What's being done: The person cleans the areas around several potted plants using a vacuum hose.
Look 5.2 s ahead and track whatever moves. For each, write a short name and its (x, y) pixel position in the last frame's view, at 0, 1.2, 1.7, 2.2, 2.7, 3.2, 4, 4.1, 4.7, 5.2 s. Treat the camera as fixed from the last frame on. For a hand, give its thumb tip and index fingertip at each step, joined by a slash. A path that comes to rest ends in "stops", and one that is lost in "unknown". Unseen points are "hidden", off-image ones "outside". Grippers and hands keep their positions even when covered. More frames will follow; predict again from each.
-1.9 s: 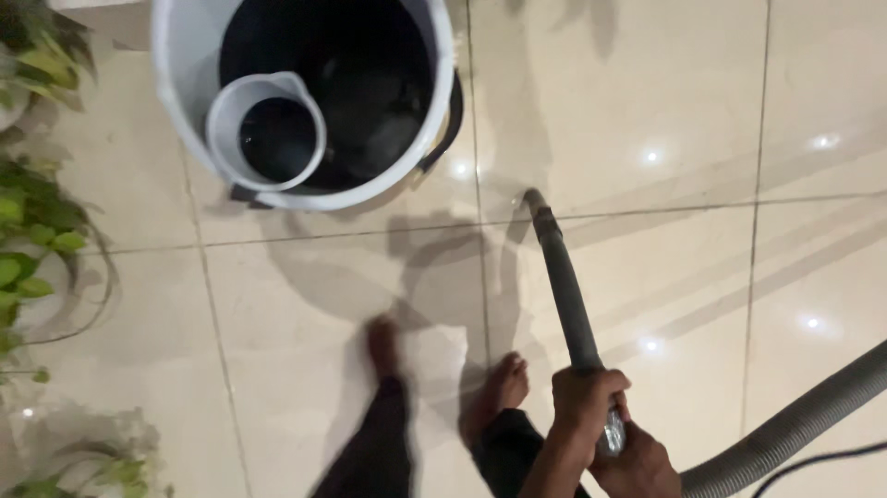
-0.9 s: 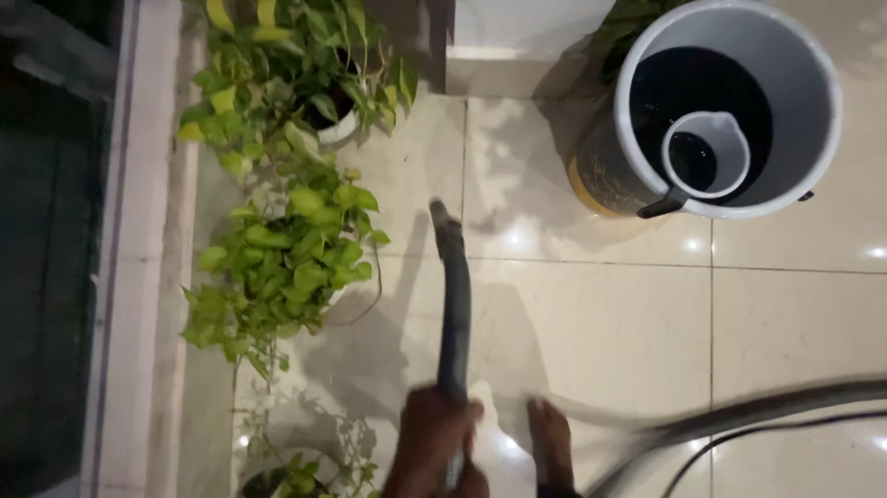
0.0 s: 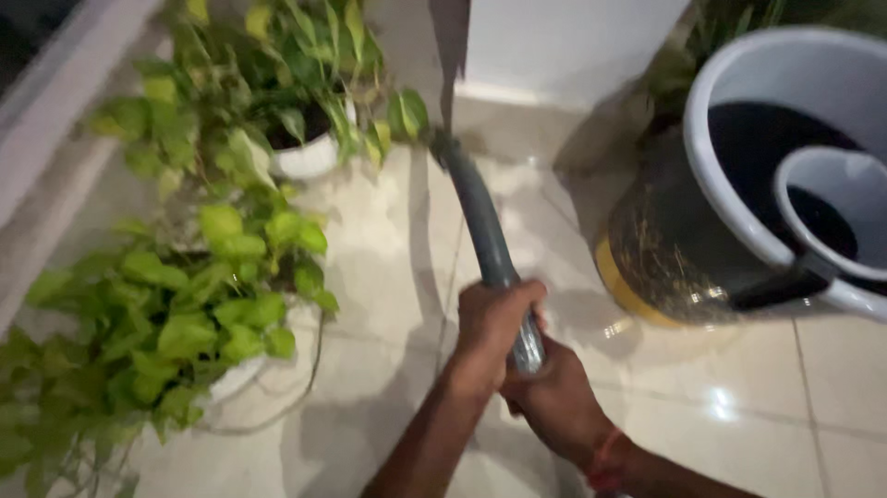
gray vacuum hose with nozzle: (496, 266) (408, 322) (438, 320) (533, 307) (613, 320) (534, 298) (370, 278) (346, 278) (260, 298) (253, 316)
left hand: (539, 286)/(536, 303) (457, 334)/(456, 332) (485, 337)/(484, 334) (582, 331)/(573, 321) (664, 354)/(654, 338) (578, 317)/(571, 310) (417, 287)/(399, 274) (386, 283)/(371, 270) (302, 296)/(292, 285) (287, 320)/(277, 307)
right hand: (501, 372)/(507, 368) (462, 426)/(471, 414) (478, 425)/(480, 404) (562, 416)/(564, 395) (628, 431)/(637, 420) (556, 406)/(557, 383) (426, 368)/(435, 361) (399, 365)/(415, 362) (333, 380)/(350, 372) (337, 393)/(353, 372)

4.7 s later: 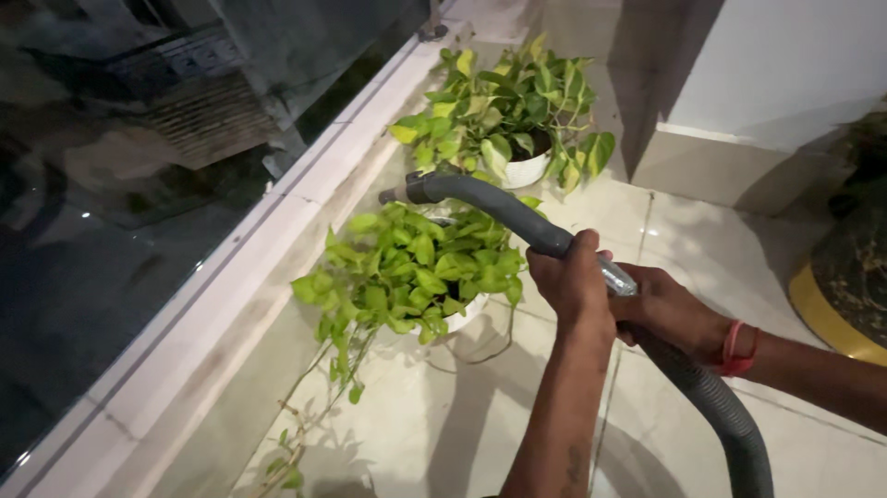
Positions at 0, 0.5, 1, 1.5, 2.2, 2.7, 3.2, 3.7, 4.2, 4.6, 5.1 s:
gray vacuum hose with nozzle: (546, 237) (549, 244) (564, 255) (569, 261) (542, 291) (574, 296) (610, 321) (702, 324) (729, 288) (685, 281) (755, 287)
left hand: (591, 233)/(564, 235) (593, 239)/(560, 244) (597, 245)/(567, 249) (594, 243)/(563, 253) (560, 268)/(577, 272) (571, 283)/(593, 285) (636, 307)/(668, 311) (737, 300)/(733, 312) (783, 278)/(762, 279) (740, 278)/(718, 281) (817, 299)/(804, 307)
right hand: (597, 305)/(602, 308) (612, 307)/(610, 304) (650, 313)/(621, 281) (665, 318)/(636, 278) (613, 359)/(593, 329) (627, 389)/(610, 363) (756, 405)/(739, 375) (880, 409)/(854, 381) (856, 385)/(864, 365) (741, 363)/(746, 333) (781, 379)/(806, 367)

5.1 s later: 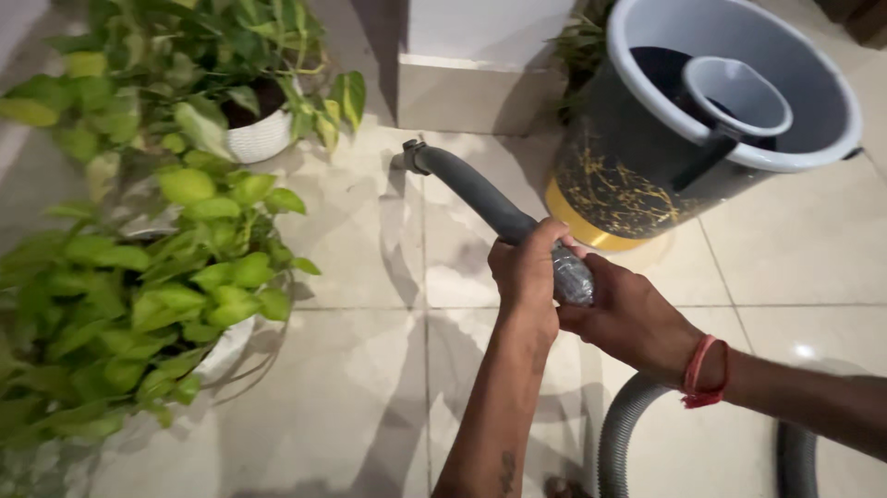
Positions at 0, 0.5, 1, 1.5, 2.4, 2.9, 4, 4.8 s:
gray vacuum hose with nozzle: (514, 225) (618, 238) (621, 245) (546, 235) (484, 244) (484, 247) (470, 460) outside
left hand: (562, 224)/(554, 233) (670, 249)/(659, 257) (672, 254)/(661, 261) (591, 237)/(584, 249) (534, 232)/(516, 248) (528, 236)/(515, 256) (512, 416)/(511, 420) outside
right hand: (551, 311)/(567, 287) (642, 330)/(660, 323) (650, 336)/(662, 320) (577, 325)/(593, 314) (563, 317)/(568, 315) (577, 321)/(592, 324) outside outside

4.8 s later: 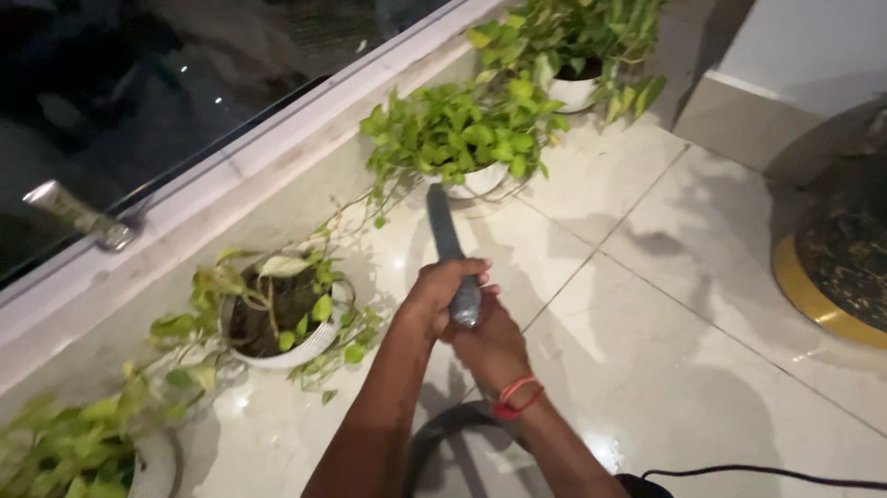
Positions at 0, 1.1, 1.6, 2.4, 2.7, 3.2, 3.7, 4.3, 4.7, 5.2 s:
gray vacuum hose with nozzle: (449, 249) (380, 282) (410, 301) (415, 430) (406, 457) (353, 497) outside outside outside (426, 442)
left hand: (485, 262)/(484, 269) (419, 281)/(421, 289) (449, 309)/(450, 321) (443, 434)/(458, 444) (446, 464)/(457, 482) outside outside outside outside (458, 451)/(475, 464)
right hand: (443, 324)/(455, 312) (386, 363)/(398, 360) (417, 384)/(435, 370) outside outside outside outside outside outside outside

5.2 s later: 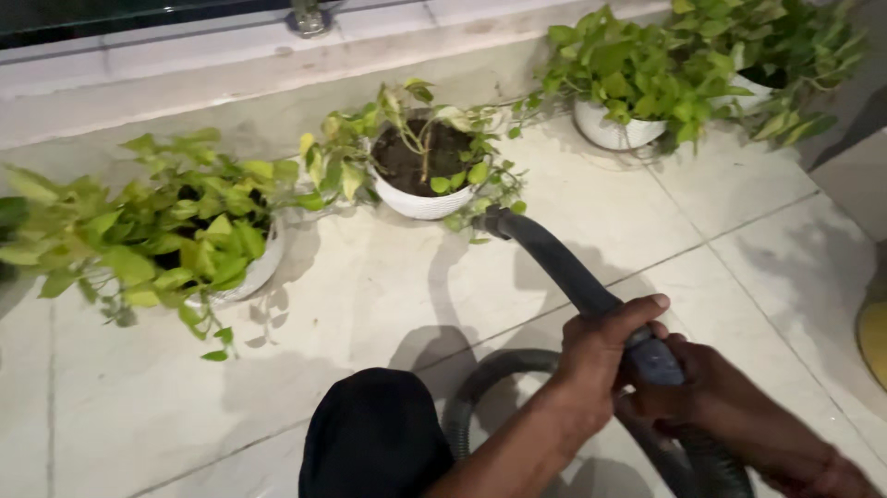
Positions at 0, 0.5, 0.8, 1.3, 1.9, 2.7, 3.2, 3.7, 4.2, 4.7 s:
gray vacuum hose with nozzle: (593, 299) (599, 279) (589, 256) (607, 228) (519, 205) (443, 204) (412, 213) (389, 227) (375, 237) (375, 242)
left hand: (655, 304)/(651, 326) (643, 294)/(632, 320) (628, 271)/(618, 297) (654, 259)/(644, 269) (565, 221)/(561, 237) (482, 213)/(488, 225) (447, 218)/(457, 229) (427, 225)/(436, 235) (413, 235)/(421, 241) (418, 239)/(424, 245)
right hand: (629, 400)/(637, 385) (589, 364)/(591, 358) (582, 337)/(577, 338) (590, 331)/(590, 317) (529, 303)/(529, 293) (470, 299)/(468, 291) (450, 305)/(450, 299) (441, 311)/(442, 312) (428, 320)/(430, 320) (426, 311)/(425, 314)

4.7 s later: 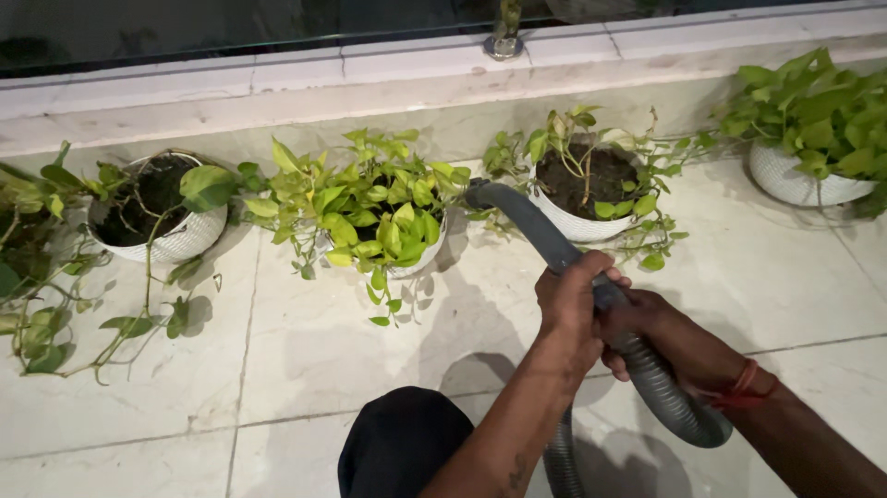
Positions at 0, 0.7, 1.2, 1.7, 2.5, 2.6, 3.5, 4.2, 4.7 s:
gray vacuum hose with nozzle: (559, 250) (558, 251) (585, 259) (591, 252) (570, 251) (568, 251) (518, 236) (454, 252) (432, 297)
left hand: (602, 256)/(602, 263) (599, 256)/(605, 270) (635, 262)/(634, 272) (639, 259)/(639, 268) (611, 258)/(609, 264) (610, 255)/(606, 260) (558, 246)/(552, 246) (488, 249)/(479, 250) (461, 283)/(464, 288)
right hand: (603, 324)/(596, 327) (605, 295)/(601, 318) (647, 305)/(639, 335) (650, 306)/(641, 331) (632, 300)/(623, 316) (627, 298)/(619, 315) (581, 298)/(563, 303) (524, 293)/(505, 289) (520, 321)/(509, 317)

